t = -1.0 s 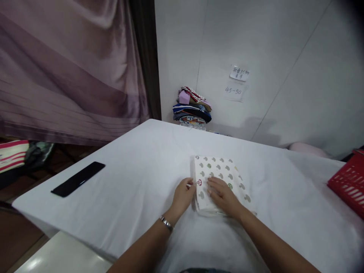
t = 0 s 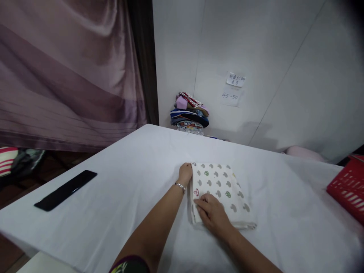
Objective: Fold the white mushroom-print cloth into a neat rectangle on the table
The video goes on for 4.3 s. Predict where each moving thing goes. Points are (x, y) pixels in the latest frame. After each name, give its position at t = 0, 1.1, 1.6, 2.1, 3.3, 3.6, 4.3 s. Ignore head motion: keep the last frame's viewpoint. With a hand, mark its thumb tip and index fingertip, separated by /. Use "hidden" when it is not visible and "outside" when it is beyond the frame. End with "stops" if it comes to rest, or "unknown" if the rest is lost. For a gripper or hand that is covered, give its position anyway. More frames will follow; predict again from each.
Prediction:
left hand: (192, 166)/(193, 165) (192, 166)/(194, 164) (193, 166)/(195, 165) (192, 165)/(193, 167) (189, 164)/(191, 164) (190, 164)/(191, 164) (190, 177)/(191, 179)
right hand: (200, 208)/(193, 204) (200, 207)/(195, 201) (217, 188)/(211, 186) (223, 165)/(223, 163) (194, 182)/(194, 170) (196, 181)/(195, 170) (194, 195)/(194, 183)

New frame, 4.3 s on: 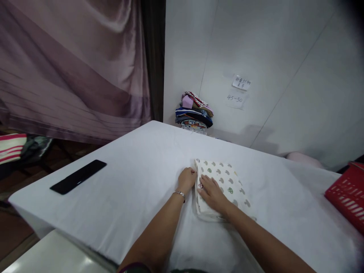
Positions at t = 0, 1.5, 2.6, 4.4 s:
white mushroom-print cloth: (221, 187) (218, 187) (223, 194) (223, 200)
left hand: (195, 173)/(195, 174) (199, 172)/(193, 168) (205, 182)/(194, 170) (200, 190)/(191, 179)
right hand: (199, 190)/(198, 178) (242, 193)/(241, 183) (245, 193)/(251, 185) (217, 222)/(213, 201)

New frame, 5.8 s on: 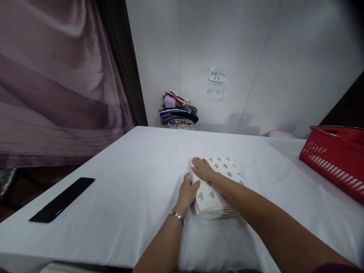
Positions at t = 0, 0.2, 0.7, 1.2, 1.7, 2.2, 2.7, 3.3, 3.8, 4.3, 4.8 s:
left hand: (198, 181)/(189, 173) (198, 181)/(189, 173) (197, 180)/(188, 172) (198, 180)/(188, 172) (199, 180)/(188, 171) (232, 211)/(233, 204) (249, 208)/(250, 205) (246, 203)/(247, 206) (248, 207)/(247, 206) (247, 205)/(247, 206) (243, 207)/(245, 206)
right hand: (192, 168)/(190, 162) (193, 167)/(191, 161) (220, 166)/(218, 160) (245, 182)/(246, 178) (248, 188)/(248, 180) (260, 215)/(255, 201) (258, 211)/(253, 200) (256, 211)/(252, 200) (259, 212)/(251, 200) (255, 210)/(249, 194) (258, 210)/(250, 200)

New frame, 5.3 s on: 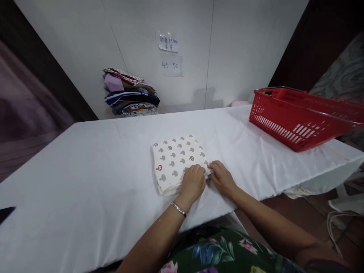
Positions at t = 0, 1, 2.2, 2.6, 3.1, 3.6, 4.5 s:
white mushroom-print cloth: (180, 159) (180, 160) (182, 162) (182, 161) (181, 147) stops
left hand: (201, 177)/(204, 175) (172, 190)/(179, 184) (161, 163)/(159, 164) (162, 161)/(164, 162) (163, 148)/(158, 150) (162, 152)/(154, 150) (162, 152)/(156, 150)
right hand: (214, 173)/(208, 168) (215, 174)/(208, 169) (196, 150)/(200, 147) (196, 151)/(194, 149) (195, 141)/(196, 138) (181, 137)/(178, 137) (173, 143)/(172, 138)

